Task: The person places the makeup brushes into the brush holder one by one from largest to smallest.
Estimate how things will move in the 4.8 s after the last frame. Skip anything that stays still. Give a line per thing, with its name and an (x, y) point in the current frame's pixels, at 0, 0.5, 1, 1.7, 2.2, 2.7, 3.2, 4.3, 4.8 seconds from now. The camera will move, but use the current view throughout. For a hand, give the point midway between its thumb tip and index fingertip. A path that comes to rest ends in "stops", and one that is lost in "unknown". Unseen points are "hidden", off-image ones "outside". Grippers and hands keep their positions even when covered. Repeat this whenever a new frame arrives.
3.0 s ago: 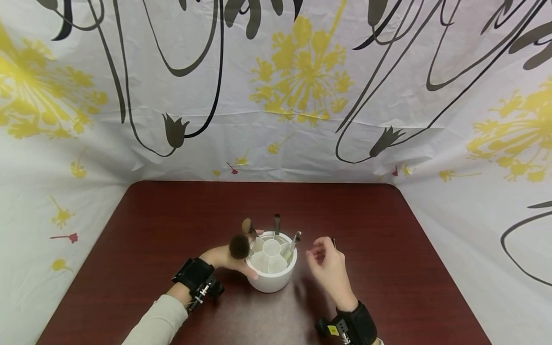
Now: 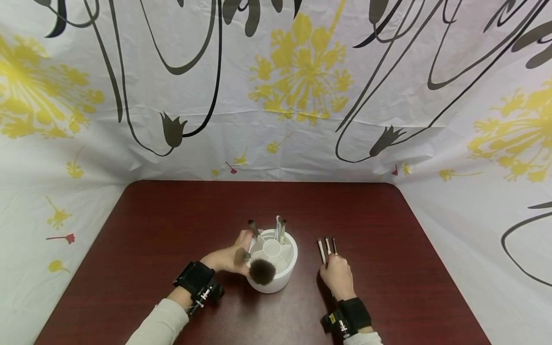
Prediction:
slim white makeup brush with brown tip: (324, 261) (323, 254) (324, 250) (320, 246) (317, 243) (317, 241) (315, 239) (318, 236) (313, 238)
right hand: (330, 269) (329, 262) (328, 257) (325, 253) (322, 249) (321, 247) (320, 244) (321, 241) (316, 240)

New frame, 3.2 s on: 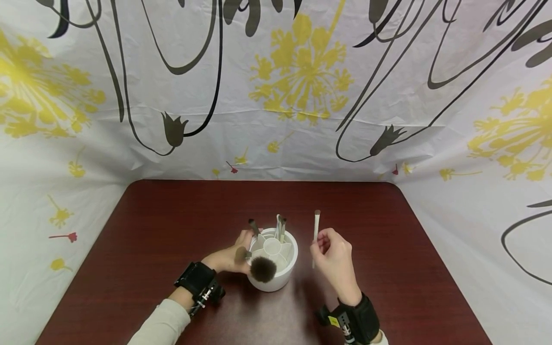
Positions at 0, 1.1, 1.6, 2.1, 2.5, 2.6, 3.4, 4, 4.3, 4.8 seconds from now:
slim white makeup brush with brown tip: (315, 238) (318, 235) (314, 236) (311, 238) (310, 239) (309, 239) (303, 242) (300, 243) (291, 245) (291, 245)
right hand: (320, 242) (321, 240) (317, 238) (313, 240) (312, 242) (312, 242) (307, 244) (304, 246) (304, 246) (312, 243)

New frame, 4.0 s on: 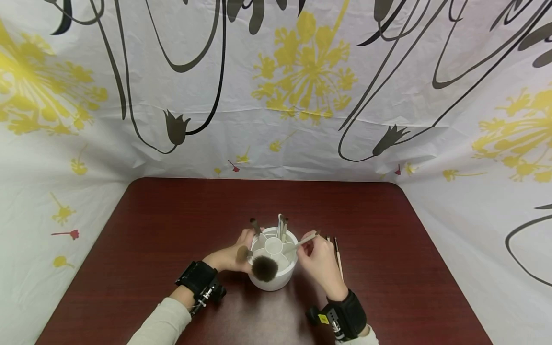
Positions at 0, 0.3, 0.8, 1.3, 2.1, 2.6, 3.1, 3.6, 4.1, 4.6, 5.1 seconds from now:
thin white makeup brush with dark tip: (329, 241) (329, 241) (329, 241) (329, 241) (329, 241) (329, 241) (329, 241) (336, 261) stops
right hand: (306, 246) (305, 246) (314, 243) (322, 249) (336, 252) (339, 254) (337, 258) (337, 260) stops

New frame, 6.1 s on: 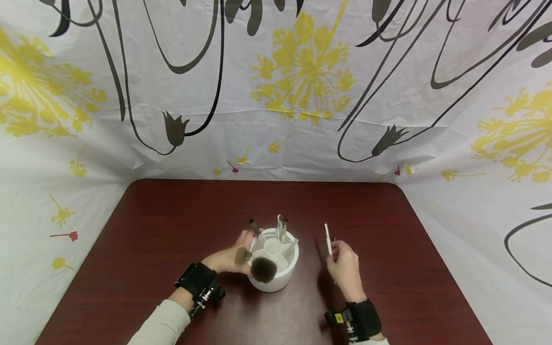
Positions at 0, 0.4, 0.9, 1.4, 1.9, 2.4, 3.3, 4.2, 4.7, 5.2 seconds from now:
thin white makeup brush with dark tip: (330, 249) (329, 245) (325, 244) (317, 245) (314, 246) (313, 246) (294, 251) (284, 251) stops
right hand: (335, 252) (333, 250) (330, 250) (322, 251) (317, 251) (314, 250) (305, 254) (328, 250) (339, 253) (342, 256)

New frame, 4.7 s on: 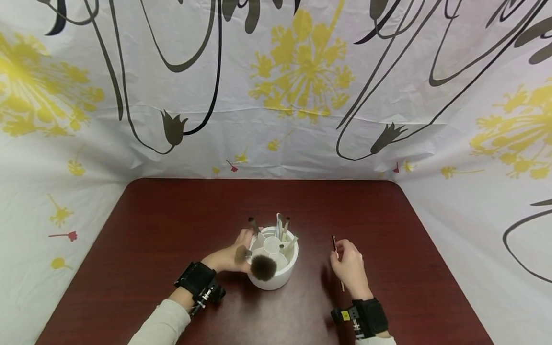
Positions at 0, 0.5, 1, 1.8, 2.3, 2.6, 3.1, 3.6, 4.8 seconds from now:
thin makeup brush with long dark ferrule: (338, 262) (338, 262) (338, 261) (338, 261) (336, 259) (336, 259) (335, 252) (335, 246) (331, 237)

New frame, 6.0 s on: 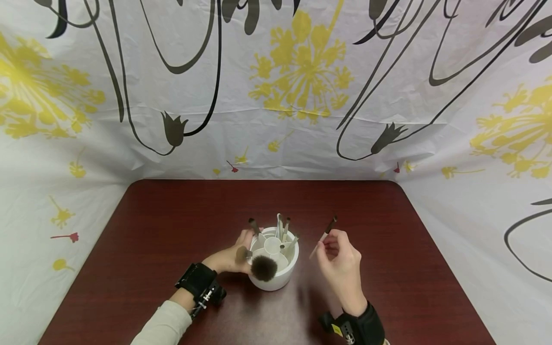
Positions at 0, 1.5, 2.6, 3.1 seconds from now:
thin makeup brush with long dark ferrule: (323, 238) (310, 241) (304, 243) (294, 248)
right hand: (327, 242) (309, 246) (306, 249) (304, 248)

